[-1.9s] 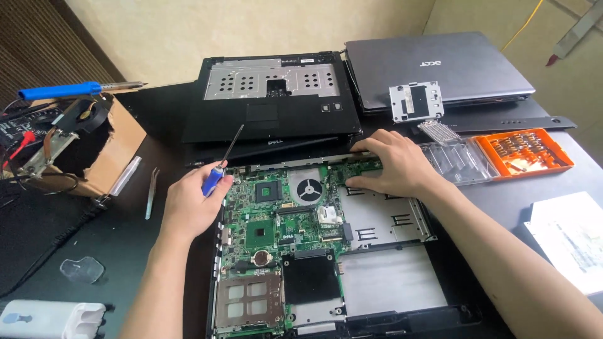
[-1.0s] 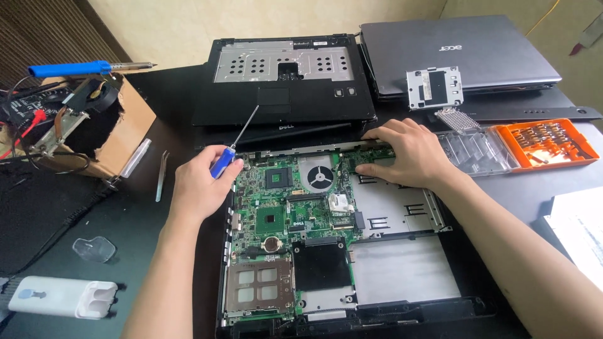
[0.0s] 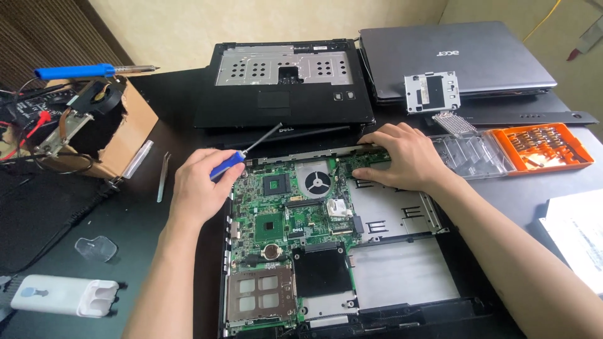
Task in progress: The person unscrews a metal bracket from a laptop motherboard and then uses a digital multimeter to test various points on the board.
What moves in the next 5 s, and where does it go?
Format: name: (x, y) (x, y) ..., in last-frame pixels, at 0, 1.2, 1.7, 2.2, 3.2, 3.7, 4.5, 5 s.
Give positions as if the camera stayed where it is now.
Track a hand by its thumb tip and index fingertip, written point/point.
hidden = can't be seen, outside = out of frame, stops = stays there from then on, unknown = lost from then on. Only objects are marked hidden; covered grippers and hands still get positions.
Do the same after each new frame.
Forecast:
blue-handled screwdriver: (236, 159) (212, 167) stops
black digital multimeter: (42, 104) (42, 104) (159, 134) (359, 186) (481, 238) (471, 225) (397, 263) (397, 263)
red test probe with lead: hidden hidden hidden hidden hidden hidden (277, 160) (356, 186)
left hand: (241, 163)/(236, 153) (5, 140)/outside unknown
right hand: (355, 173)/(364, 141) (354, 176)/(363, 143) (358, 175)/(366, 145) (438, 144)/(362, 130) (433, 217)/(400, 211) (422, 212)/(400, 202) (366, 206)/(355, 170) (350, 186)/(358, 169)

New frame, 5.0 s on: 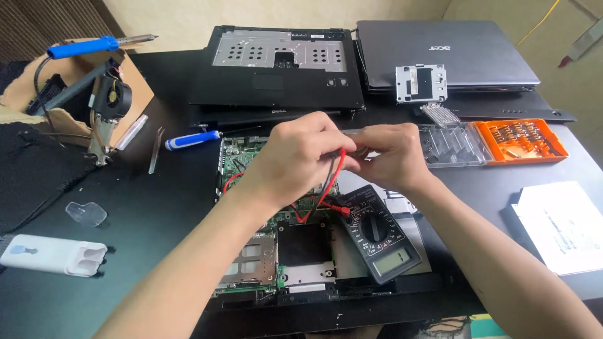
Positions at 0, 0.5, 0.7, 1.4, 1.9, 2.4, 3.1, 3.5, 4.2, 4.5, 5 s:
red test probe with lead: (339, 160) (355, 145) (360, 147) (341, 154) (363, 137) (351, 138) (387, 118) (378, 113) (374, 110) (386, 112) (406, 93)
black test probe with lead: (332, 169) (305, 155) (304, 155) (329, 131) (349, 158) (249, 11) (353, 130) (346, 131) (336, 132) (355, 152) (391, 190)
left hand: (346, 160)/(351, 149) (308, 142)/(304, 156) (302, 151)/(306, 149) (321, 131)/(330, 118) (343, 126)/(334, 101) outside/(158, 8) (374, 201)/(389, 191) (349, 169)/(357, 169) (310, 108)/(326, 99) (364, 186)/(367, 148) outside
right hand: (335, 162)/(343, 146) (343, 150)/(342, 152) (348, 157)/(345, 159) (319, 176)/(315, 155) (335, 156)/(334, 144) (339, 151)/(341, 149) (389, 101)/(375, 125) (365, 133)/(354, 121) (357, 134)/(357, 132) (369, 154)/(374, 162) (377, 141)/(384, 115)

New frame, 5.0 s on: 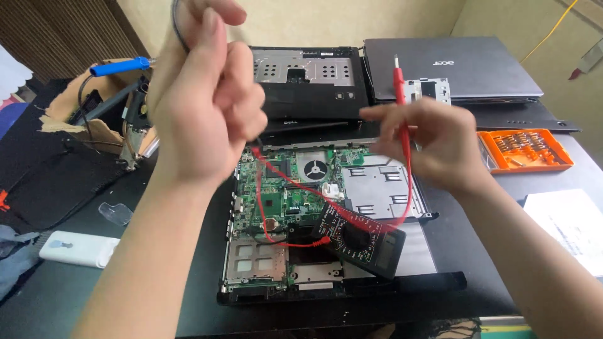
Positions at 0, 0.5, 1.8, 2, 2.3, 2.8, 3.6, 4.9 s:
black digital multimeter: (363, 242) (363, 242) (363, 242) (363, 242) (363, 242) (363, 242) (363, 242) (370, 230)
red test probe with lead: (401, 105) (381, 79) (382, 114) (457, 76) (468, 101) (431, 115) (358, 165) (359, 162)
black test probe with lead: (391, 196) (432, 240) (360, 135) (402, 96) (388, 95) (370, 97) (223, 105) hidden
left hand: (221, 26)/(248, 27) (357, 179)/(365, 175) (334, 176)/(321, 120) (383, 311)/(339, 238) (368, 256)/(315, 145) (359, 194)/(378, 137) (272, 157)/(296, 112) (254, 118)/(278, 144)
right hand: (376, 150)/(382, 126) (383, 168)/(364, 126) (353, 171)/(362, 158) (399, 114)/(419, 112) (404, 140)/(421, 153) (378, 152)/(380, 151) (361, 235)/(359, 198) (341, 231)/(360, 178)

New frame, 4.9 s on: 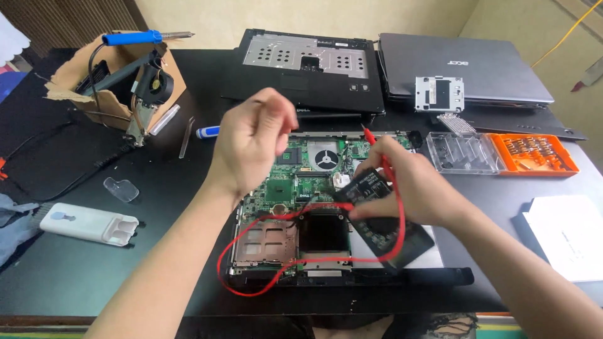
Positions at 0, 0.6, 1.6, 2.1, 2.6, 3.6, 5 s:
black digital multimeter: (384, 222) (377, 163) (359, 225) (369, 226) stops
red test probe with lead: (379, 153) (438, 129) (366, 168) (370, 132) (382, 150) (375, 155) (376, 155)
black test probe with lead: hidden hidden (306, 133) (280, 143) (310, 152) (316, 155) (315, 156)
left hand: (288, 99)/(304, 129) (346, 173)/(345, 179) (304, 123)/(300, 132) (292, 135)/(291, 130) (319, 158)/(328, 152) (326, 163)/(333, 157) (325, 163)/(333, 158)
right hand: (356, 221)/(378, 170) (404, 171)/(425, 139) (351, 205)/(369, 182) (399, 99)/(352, 143) (368, 153)/(367, 153) (361, 163)/(366, 159) (362, 163)/(365, 160)

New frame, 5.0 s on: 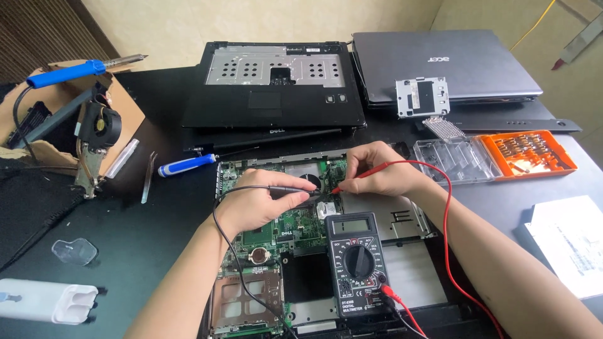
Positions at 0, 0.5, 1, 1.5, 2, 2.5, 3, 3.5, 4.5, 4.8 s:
left hand: (302, 197)/(311, 189) (304, 198)/(312, 189) (306, 198)/(314, 188) (307, 197)/(315, 188) (305, 198)/(315, 189) (305, 199)/(315, 191) (304, 200)/(314, 191) (306, 195)/(314, 185) (312, 204)/(321, 192) (310, 204)/(319, 193)

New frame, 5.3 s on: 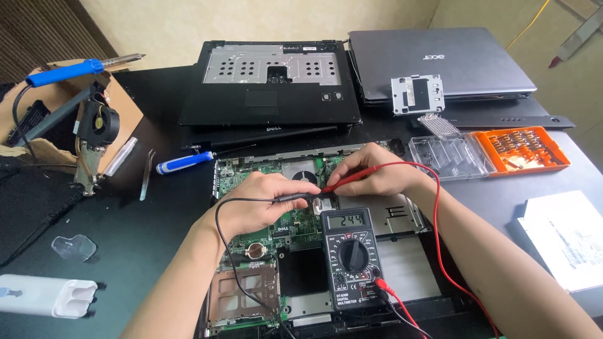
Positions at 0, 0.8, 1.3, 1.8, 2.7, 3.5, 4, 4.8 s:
red test probe with lead: (350, 179) (342, 172) (335, 176) stops
black test probe with lead: (295, 197) (289, 177) stops
left hand: (309, 203)/(318, 190) (295, 175)/(305, 180) (294, 171)/(303, 185) (301, 177)/(303, 193) (300, 176)/(300, 191) (297, 173)/(299, 186) (298, 175)/(302, 187) (301, 177)/(301, 191)
right hand: (339, 191)/(333, 187) (335, 182)/(331, 181) (332, 180)/(325, 186) (329, 180)/(323, 186) stops

